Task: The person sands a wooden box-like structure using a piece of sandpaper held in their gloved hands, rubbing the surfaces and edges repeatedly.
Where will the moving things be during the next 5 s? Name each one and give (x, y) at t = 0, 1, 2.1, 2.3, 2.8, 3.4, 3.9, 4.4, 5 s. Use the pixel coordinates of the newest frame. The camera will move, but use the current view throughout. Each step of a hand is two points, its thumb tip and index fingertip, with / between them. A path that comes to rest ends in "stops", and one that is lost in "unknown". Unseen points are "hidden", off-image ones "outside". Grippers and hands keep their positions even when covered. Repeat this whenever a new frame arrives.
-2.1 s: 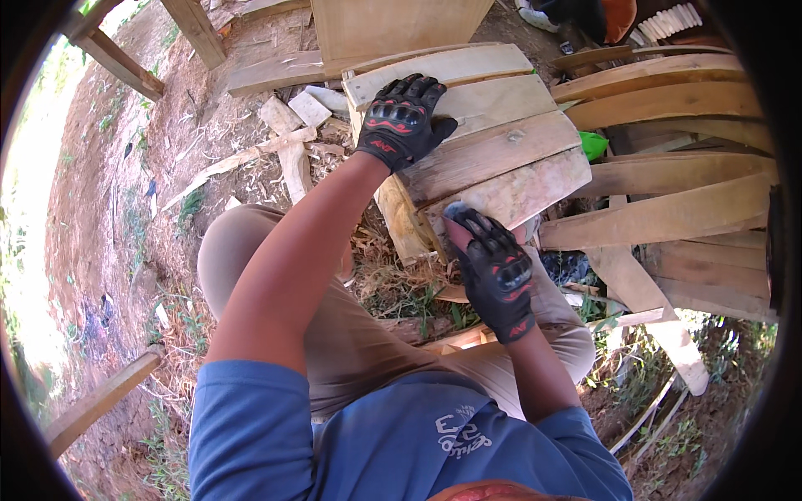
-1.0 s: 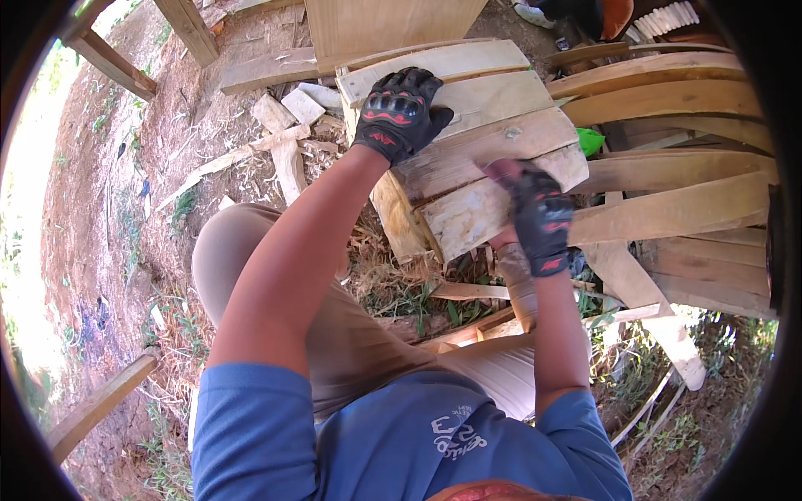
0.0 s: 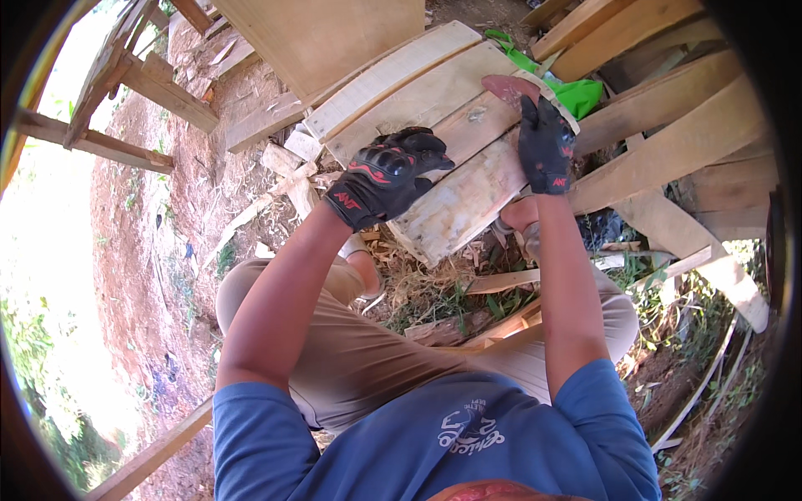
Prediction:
reddish piece of sandpaper: (510, 89) (509, 88) (510, 86) (507, 87) (507, 89) (529, 74) (372, 155) (328, 271) (468, 87)
left hand: (426, 187)/(446, 164) (432, 177)/(443, 165) (316, 157)/(310, 148) (366, 170)/(351, 146) (405, 186)/(413, 174) (331, 144)/(322, 131) (339, 138)/(337, 134) (337, 138)/(334, 133) (349, 133)/(345, 129)
right hand: (527, 102)/(529, 100) (523, 101)/(528, 96) (526, 100)/(532, 98) (523, 100)/(530, 95) (523, 101)/(526, 97) (540, 93)/(539, 88) (398, 168)/(377, 156) (348, 264)/(326, 257) (468, 101)/(458, 95)

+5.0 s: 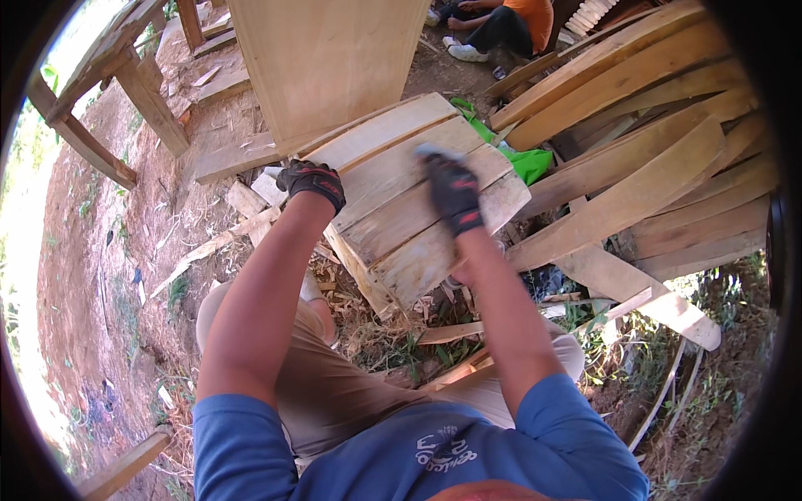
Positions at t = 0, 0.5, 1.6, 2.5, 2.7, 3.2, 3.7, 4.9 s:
reddish piece of sandpaper: (434, 154) (489, 142) (497, 146) (500, 144) (509, 146) stops
left hand: (322, 186)/(317, 181) (313, 184)/(310, 175) (447, 167)/(438, 163) (349, 166)/(332, 144) (385, 202)/(380, 181) (448, 204)/(457, 183) (456, 204)/(463, 194) (430, 324)/(438, 312)
right hand: (433, 167)/(424, 161) (498, 153)/(498, 151) (500, 156)/(498, 162) (505, 153)/(503, 159) (512, 151)/(508, 152) (514, 156)/(509, 154) stops

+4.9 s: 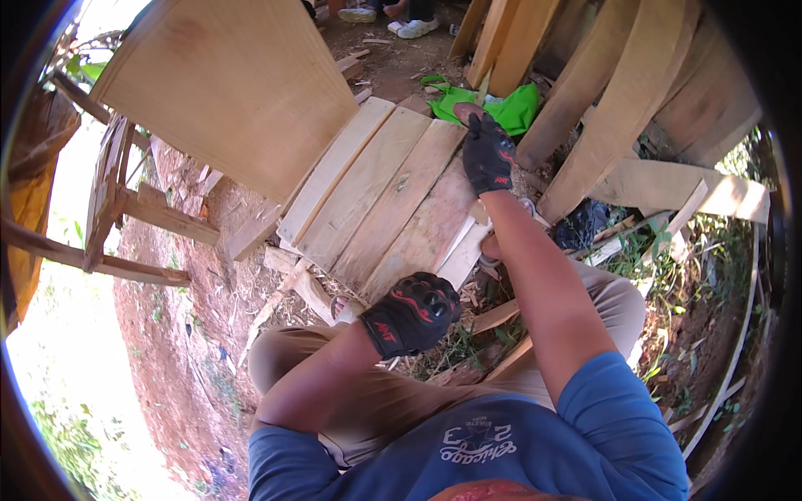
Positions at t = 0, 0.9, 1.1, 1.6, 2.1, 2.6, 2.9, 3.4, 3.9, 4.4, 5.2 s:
reddish piece of sandpaper: (467, 114) (519, 99) (449, 153) (418, 187) (447, 127) (394, 155) (451, 121) (401, 145) (481, 117) (479, 113) hidden
left hand: (442, 325)/(448, 311) (438, 304)/(436, 270) (443, 305)/(442, 272) (437, 312)/(438, 287) (443, 307)/(445, 280) (441, 305)/(442, 277) (441, 305)/(443, 281) (440, 313)/(437, 278) (408, 223)/(408, 198) (450, 128)/(424, 128) (395, 146)/(377, 154)
right hand: (475, 117)/(478, 121) (518, 119)/(518, 103) (462, 169)/(453, 152) (436, 203)/(418, 190) (456, 138)/(445, 126) (411, 155)/(398, 148) (451, 129)/(455, 124) (421, 141)/(413, 134) (484, 114)/(484, 118) stops

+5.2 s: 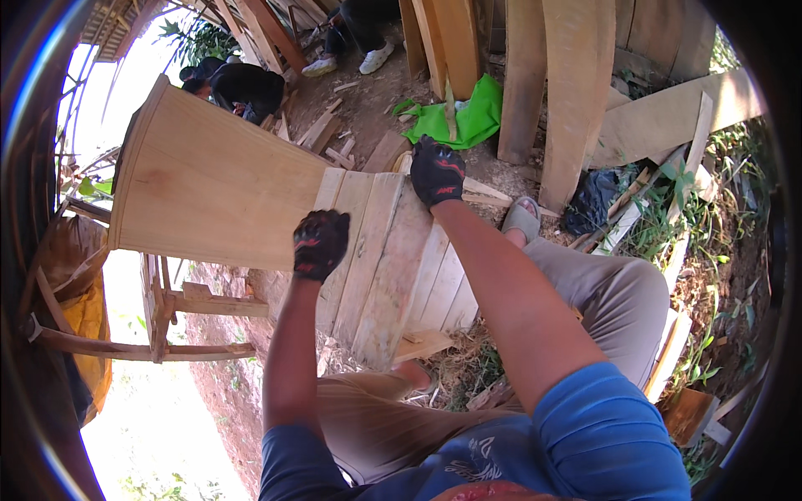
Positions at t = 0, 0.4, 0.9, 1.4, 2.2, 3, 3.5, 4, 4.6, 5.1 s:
reddish piece of sandpaper: hidden hidden (391, 164) (343, 293) (375, 197) (366, 204) (371, 197) (370, 198) (367, 202) (361, 233)
left hand: (347, 217)/(338, 227) (302, 308)/(284, 305) (327, 285)/(303, 278) (326, 281)/(301, 277) (230, 382)/(194, 384) (234, 428)/(202, 439) (233, 432)/(203, 442) (234, 431)/(206, 439) (229, 429)/(205, 435) (299, 307)/(285, 296)
right hand: (421, 144)/(423, 148) (420, 143)/(428, 143) (388, 180)/(388, 172) (357, 300)/(351, 293) (378, 195)/(392, 180) (372, 200)/(369, 186) (377, 196)/(384, 178) (376, 196)/(383, 182) (373, 198)/(374, 186) (373, 244)/(369, 234)

